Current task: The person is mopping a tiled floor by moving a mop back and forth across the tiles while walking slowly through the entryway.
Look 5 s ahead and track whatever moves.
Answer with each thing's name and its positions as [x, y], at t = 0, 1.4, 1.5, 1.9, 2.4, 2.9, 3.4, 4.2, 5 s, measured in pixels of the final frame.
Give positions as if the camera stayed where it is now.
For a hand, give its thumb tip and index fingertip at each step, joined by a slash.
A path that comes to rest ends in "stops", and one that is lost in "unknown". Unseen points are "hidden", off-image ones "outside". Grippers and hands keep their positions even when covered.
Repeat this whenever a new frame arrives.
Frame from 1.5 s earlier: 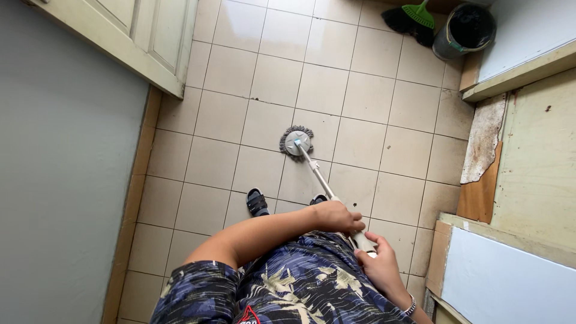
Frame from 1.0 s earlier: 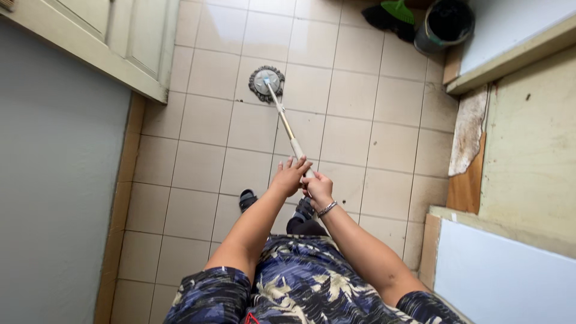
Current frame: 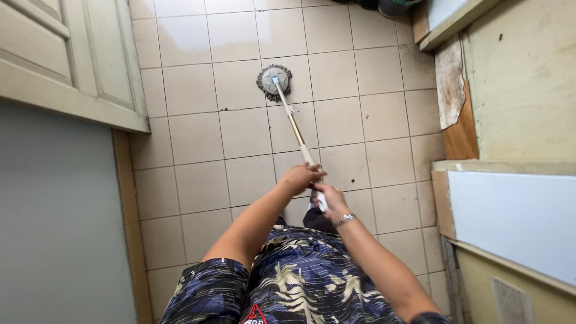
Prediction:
spin mop with round grey head: [290, 111] [384, 140] [376, 112] [372, 91] [380, 119] [409, 104] [430, 109] [453, 130] [466, 151]
left hand: [312, 186]/[326, 173] [407, 209]/[421, 203] [389, 181]/[402, 172] [381, 171]/[394, 159] [394, 192]/[406, 187] [426, 183]/[438, 175] [443, 175]/[457, 163] [473, 203]/[482, 194] [488, 231]/[496, 220]
right hand: [316, 183]/[313, 188] [419, 207]/[414, 212] [403, 180]/[401, 186] [392, 166]/[388, 169] [404, 192]/[399, 196] [439, 176]/[435, 182] [460, 171]/[455, 176] [489, 201]/[480, 205] [505, 223]/[494, 226]

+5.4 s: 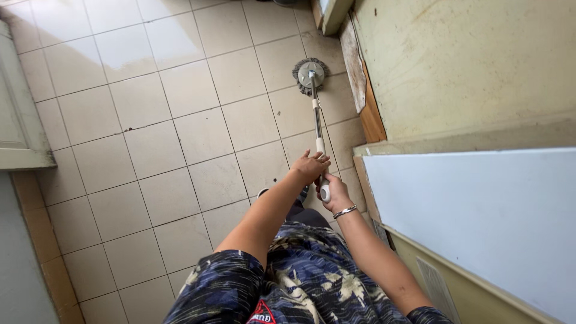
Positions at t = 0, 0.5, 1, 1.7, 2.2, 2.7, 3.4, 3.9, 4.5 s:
spin mop with round grey head: [316, 104] [318, 169] [331, 150] [336, 149] [327, 195] [282, 181] [214, 182] [224, 220] [238, 236]
left hand: [317, 181]/[331, 163] [336, 240]/[350, 227] [339, 232]/[352, 217] [349, 229]/[358, 202] [367, 259]/[364, 247] [329, 247]/[325, 236] [268, 235]/[266, 227] [289, 271]/[284, 263] [301, 274]/[300, 264]
right hand: [326, 173]/[320, 177] [345, 233]/[340, 238] [349, 223]/[344, 228] [359, 216]/[357, 223] [380, 253]/[377, 254] [334, 240]/[335, 248] [267, 233]/[268, 244] [294, 263]/[295, 268] [312, 275]/[314, 283]

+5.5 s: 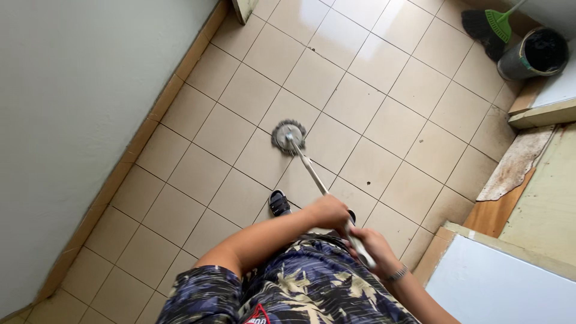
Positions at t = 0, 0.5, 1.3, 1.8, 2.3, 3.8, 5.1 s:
spin mop with round grey head: [306, 162] [278, 124] [253, 94] [232, 93] [222, 119] [267, 135] [291, 135]
left hand: [339, 235]/[336, 223] [310, 199]/[308, 188] [294, 160]/[293, 147] [277, 142]/[277, 139] [272, 180]/[265, 172] [276, 211]/[284, 207] [261, 199]/[276, 199]
right hand: [353, 230]/[348, 238] [318, 188]/[311, 198] [297, 151]/[297, 161] [278, 136]/[275, 147] [278, 175]/[280, 184] [286, 209]/[279, 215] [265, 202]/[259, 206]

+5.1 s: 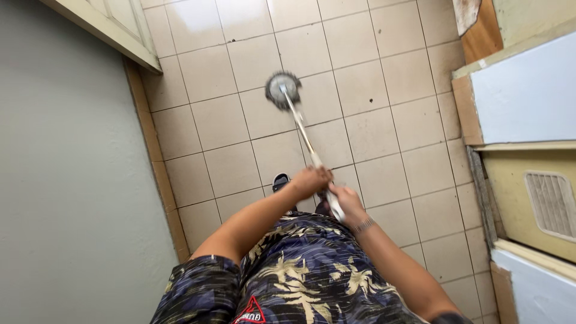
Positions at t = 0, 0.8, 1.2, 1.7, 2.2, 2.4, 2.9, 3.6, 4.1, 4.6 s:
spin mop with round grey head: [298, 118] [321, 144] [327, 109] [376, 143] [369, 126] [385, 152] [355, 86] [377, 103] [427, 144] [409, 98]
left hand: [320, 186]/[330, 176] [350, 213]/[361, 211] [359, 183]/[364, 174] [407, 216]/[412, 212] [399, 212]/[406, 201] [428, 233]/[437, 227] [372, 169]/[381, 145] [393, 176]/[404, 169] [473, 221]/[481, 218] [426, 168]/[432, 150]
right hand: [330, 185]/[327, 192] [364, 211]/[360, 217] [367, 180]/[365, 185] [425, 215]/[423, 219] [419, 201]/[416, 209] [448, 226]/[445, 231] [385, 154]/[381, 160] [410, 176]/[408, 179] [499, 225]/[491, 225] [439, 164]/[437, 167]

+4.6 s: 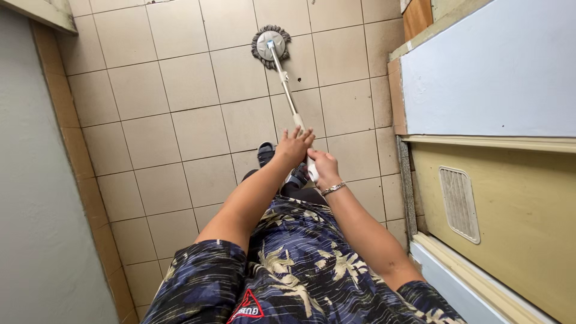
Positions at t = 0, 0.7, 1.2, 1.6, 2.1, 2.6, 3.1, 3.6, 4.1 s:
spin mop with round grey head: [284, 78] [299, 86] [309, 101] [323, 89] [356, 81] [357, 52] [384, 121] [385, 61] [422, 135]
left hand: [306, 155]/[314, 137] [317, 158]/[328, 152] [335, 192]/[347, 189] [340, 167]/[348, 164] [388, 173]/[400, 168] [374, 128]/[383, 115] [414, 211]/[434, 206] [382, 140]/[400, 127] [455, 221]/[471, 215]
right hand: [309, 151]/[310, 154] [325, 160]/[326, 164] [348, 196]/[344, 200] [355, 169]/[352, 172] [405, 168]/[400, 174] [384, 123]/[382, 127] [425, 205]/[418, 214] [395, 133]/[387, 139] [474, 215]/[464, 221]

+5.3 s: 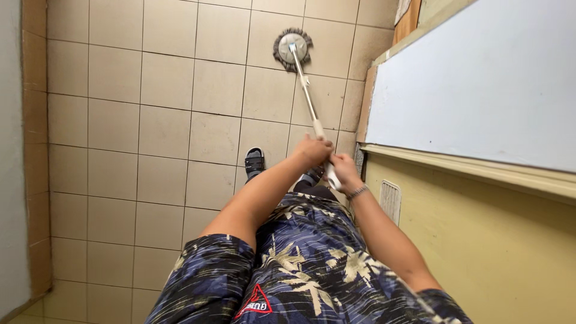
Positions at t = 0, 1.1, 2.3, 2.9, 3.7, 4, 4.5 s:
spin mop with round grey head: [305, 82] [225, 106] [277, 149] [296, 199] [316, 209] [329, 177] [300, 185]
left hand: [326, 157]/[330, 153] [276, 184]/[277, 178] [299, 220]/[305, 212] [302, 272]/[307, 269] [314, 289]/[319, 289] [322, 247]/[326, 243] [305, 267]/[310, 258]
right hand: [332, 152]/[331, 157] [285, 177]/[285, 183] [310, 220]/[311, 225] [310, 278]/[306, 278] [325, 297]/[317, 291] [331, 255]/[327, 255] [319, 268]/[317, 266]

